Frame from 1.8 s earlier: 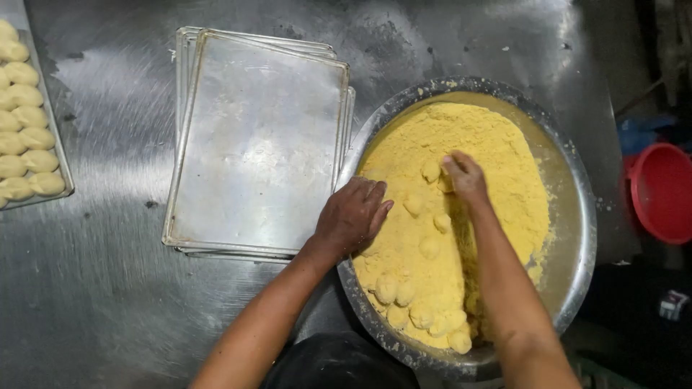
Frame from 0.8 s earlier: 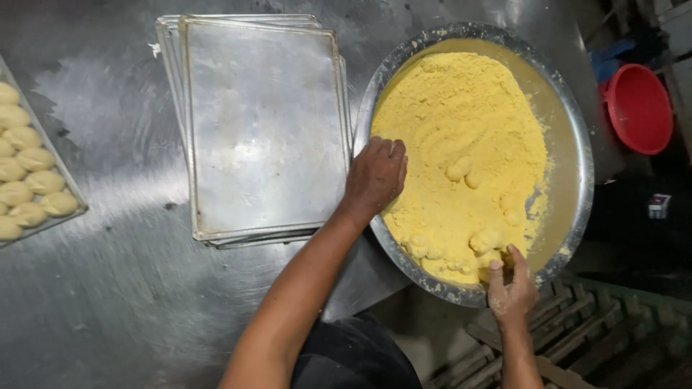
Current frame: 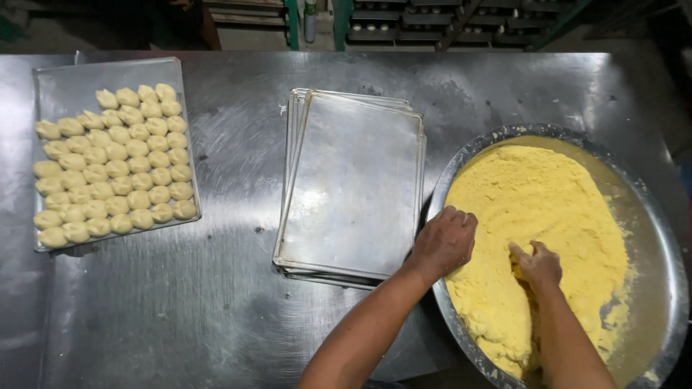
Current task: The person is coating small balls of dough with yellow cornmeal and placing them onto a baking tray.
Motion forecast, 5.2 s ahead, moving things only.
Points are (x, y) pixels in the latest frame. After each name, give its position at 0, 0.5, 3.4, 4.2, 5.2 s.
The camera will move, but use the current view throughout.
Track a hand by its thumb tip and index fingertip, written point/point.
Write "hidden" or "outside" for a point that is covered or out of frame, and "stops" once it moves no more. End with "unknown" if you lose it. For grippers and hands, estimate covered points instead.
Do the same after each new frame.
left hand: (470, 231)/(467, 228) (472, 235)/(471, 225) (468, 229)/(468, 221) (462, 226)/(459, 221) (458, 240)/(456, 222)
right hand: (509, 245)/(531, 243) (589, 327)/(583, 311) (624, 309)/(633, 308) (573, 325)/(584, 324) (561, 329)/(574, 321)

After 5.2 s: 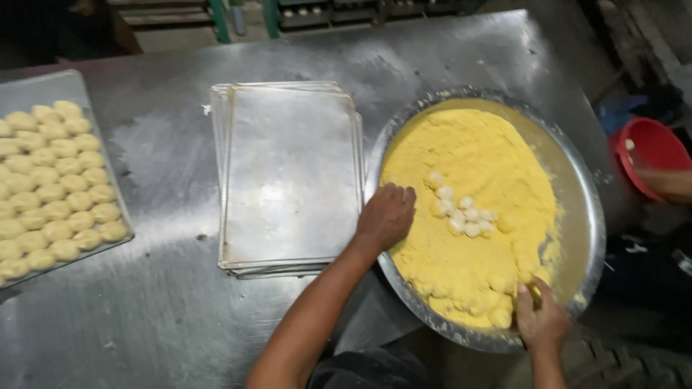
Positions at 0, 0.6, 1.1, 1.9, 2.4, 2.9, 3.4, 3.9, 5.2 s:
left hand: (413, 211)/(410, 193) (410, 211)/(405, 193) (417, 206)/(406, 176) (409, 206)/(386, 210) (417, 169)/(391, 166) (407, 171)/(385, 174) (431, 182)/(416, 184) (431, 213)/(400, 213) (394, 247)/(403, 229)
right hand: (522, 289)/(535, 280) (530, 273)/(542, 262) (500, 204)/(521, 190) (462, 228)/(466, 233) (477, 206)/(475, 201) (449, 169)/(458, 164) (465, 184)/(460, 189) (435, 220)/(424, 218) (415, 246)/(406, 221)

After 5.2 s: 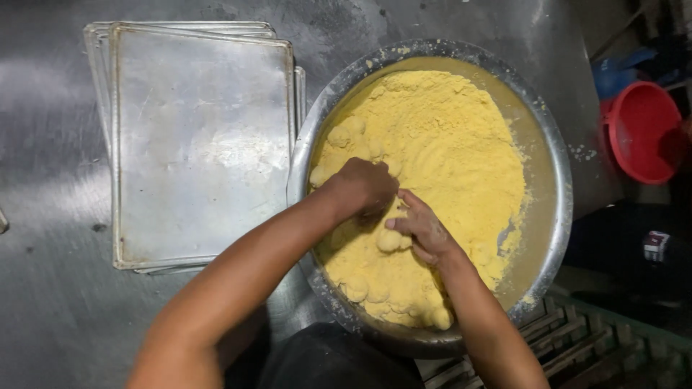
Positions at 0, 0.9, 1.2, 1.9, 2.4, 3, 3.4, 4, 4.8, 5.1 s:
left hand: (367, 218)/(383, 200) (361, 250)/(362, 192) (360, 251)/(364, 196) (361, 256)/(367, 201) (370, 260)/(376, 207) (379, 259)/(376, 207) (380, 261)/(377, 210) (369, 258)/(365, 211) (400, 221)/(393, 197) (416, 186)/(393, 163)
right hand: (391, 221)/(389, 191) (389, 144)/(405, 129) (447, 118)/(464, 107) (430, 272)/(431, 256) (437, 313)/(453, 296) (431, 308)/(453, 288) (433, 310)/(456, 291) (420, 313)/(440, 291) (471, 226)/(474, 221) (449, 222)/(462, 227)

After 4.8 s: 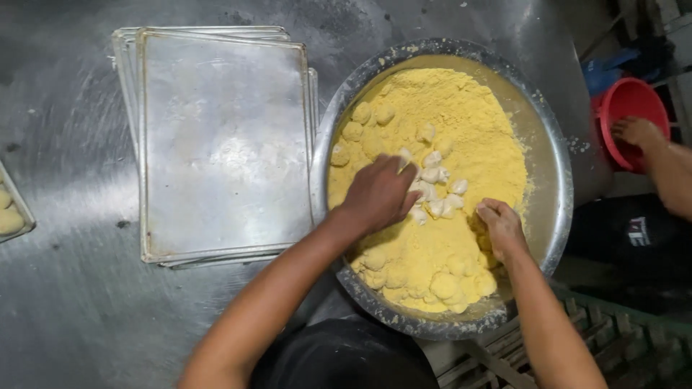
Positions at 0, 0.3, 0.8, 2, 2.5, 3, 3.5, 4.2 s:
left hand: (418, 196)/(411, 173) (427, 166)/(404, 145) (446, 157)/(398, 145) (445, 125)/(421, 136) (452, 148)/(416, 134) (429, 139)/(407, 132) (450, 152)/(429, 145) (467, 174)/(465, 143)
right hand: (479, 205)/(481, 201) (457, 202)/(469, 208) (462, 177)/(443, 183) (480, 136)/(470, 142) (467, 151)/(449, 145) (459, 134)/(456, 132) (479, 182)/(479, 187) (495, 144)/(451, 155)

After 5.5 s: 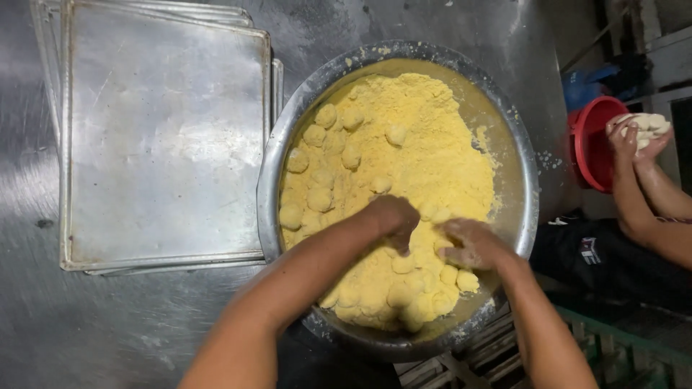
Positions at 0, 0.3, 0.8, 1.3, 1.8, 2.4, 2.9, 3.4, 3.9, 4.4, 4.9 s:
stack of metal baking trays: (164, 135) (164, 135) (164, 135) (164, 135) (164, 135) (215, 142) (181, 183) (137, 245) (123, 255) stops
left hand: (404, 263)/(406, 238) (402, 253)/(395, 233) (535, 171)/(480, 164) (645, 233)/(597, 221) (82, 175)/(74, 170) (155, 164)/(158, 191) (112, 212)/(129, 237) (87, 306)/(104, 326) (156, 263)/(144, 244) (356, 253)/(366, 234) (258, 242)/(254, 202)
right hand: (438, 258)/(439, 237) (437, 240)/(444, 234) (500, 203)/(487, 193) (498, 245)/(522, 216) (271, 117)/(298, 85) (299, 125)/(337, 151) (263, 164)/(304, 174) (203, 209)/(250, 192) (361, 204)/(379, 183) (378, 270)/(381, 238) (372, 236)/(386, 206)

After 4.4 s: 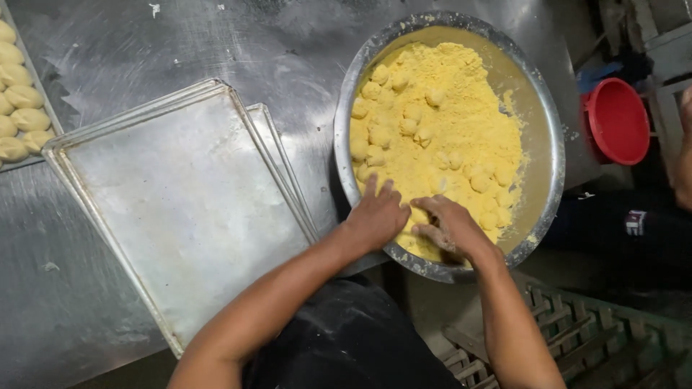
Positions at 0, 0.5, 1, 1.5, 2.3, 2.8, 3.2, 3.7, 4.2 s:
cornmeal-coated dough ball: hidden (309, 180) (111, 168) (113, 142) (70, 176) stops
cornmeal-coated dough ball: hidden (426, 182) (169, 143) (154, 129) (123, 158) stops
cornmeal-coated dough ball: hidden hidden hidden hidden (384, 192) (349, 203) (189, 195) (125, 167) (125, 167)
cornmeal-coated dough ball: hidden hidden hidden hidden hidden (280, 207) (164, 248) (104, 213) (85, 225)
left hand: (395, 214)/(405, 197) (322, 195)/(318, 160) (115, 175)/(89, 155) (126, 149)/(99, 135) (350, 176)/(348, 173) (284, 226)/(280, 198) (165, 263)/(148, 242) (107, 224)/(85, 210) (202, 209)/(181, 187)
right hand: (415, 229)/(415, 203) (413, 195)/(424, 169) (158, 155)/(158, 125) (155, 140)/(164, 117) (386, 186)/(390, 172) (346, 213)/(353, 178) (200, 199)/(202, 170) (180, 177)/(179, 143) (350, 181)/(353, 158)

